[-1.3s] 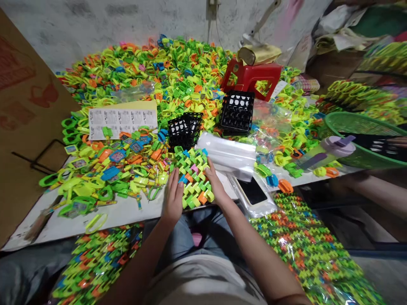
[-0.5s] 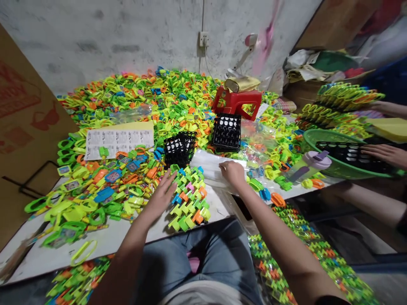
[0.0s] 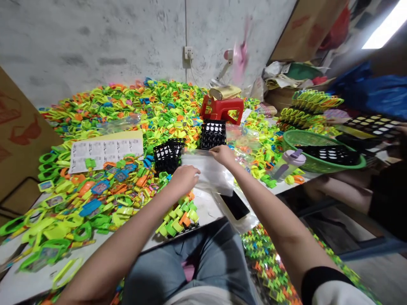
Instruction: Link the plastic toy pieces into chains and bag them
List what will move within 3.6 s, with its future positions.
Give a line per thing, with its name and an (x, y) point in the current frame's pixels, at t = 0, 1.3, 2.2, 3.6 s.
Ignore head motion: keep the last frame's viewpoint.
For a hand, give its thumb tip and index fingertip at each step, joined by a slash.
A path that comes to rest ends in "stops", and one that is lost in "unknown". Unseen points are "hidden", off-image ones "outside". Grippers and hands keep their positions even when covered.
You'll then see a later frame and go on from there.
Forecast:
clear plastic bag: (207, 168) (199, 152) (177, 180) (163, 187)
left hand: (198, 177)/(201, 175) (193, 171)/(194, 178) (177, 162)/(178, 165) (142, 169)/(146, 170)
right hand: (210, 152)/(209, 152) (211, 129)/(209, 131) (180, 177)/(184, 168) (206, 202)/(204, 201)

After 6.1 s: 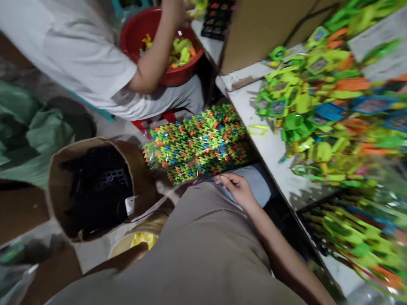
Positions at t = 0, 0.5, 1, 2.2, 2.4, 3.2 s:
right hand: (220, 178)/(216, 181) (273, 205)/(253, 182) outside/(397, 240) unknown

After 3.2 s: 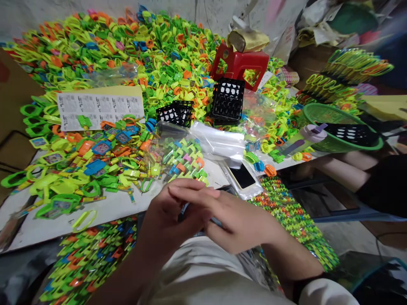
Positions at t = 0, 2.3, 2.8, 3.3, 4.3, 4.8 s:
clear plastic bag: (175, 151) (139, 130) (150, 144) (159, 146) (179, 150) (180, 158)
left hand: (209, 207)/(202, 198) (106, 48)/(112, 60) (131, 111)/(125, 115) (129, 115)/(122, 113) (177, 151)/(186, 149) unknown
right hand: (199, 222)/(170, 189) (215, 139)/(208, 138) (203, 152)/(207, 161) (199, 132)/(202, 140) (206, 147)/(204, 136) (216, 157)/(215, 158)

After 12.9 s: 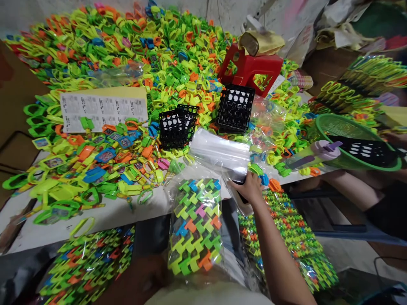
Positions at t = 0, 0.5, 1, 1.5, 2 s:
black tray of colorful toy watches: hidden (196, 225) (204, 206) (210, 200) (204, 197)
clear plastic bag: hidden (197, 225) (203, 210) (214, 185) (203, 203)
right hand: (230, 181)/(246, 171) (217, 273)/(215, 264) (216, 250)/(224, 233) (272, 134)/(282, 154) (220, 234)/(220, 244)

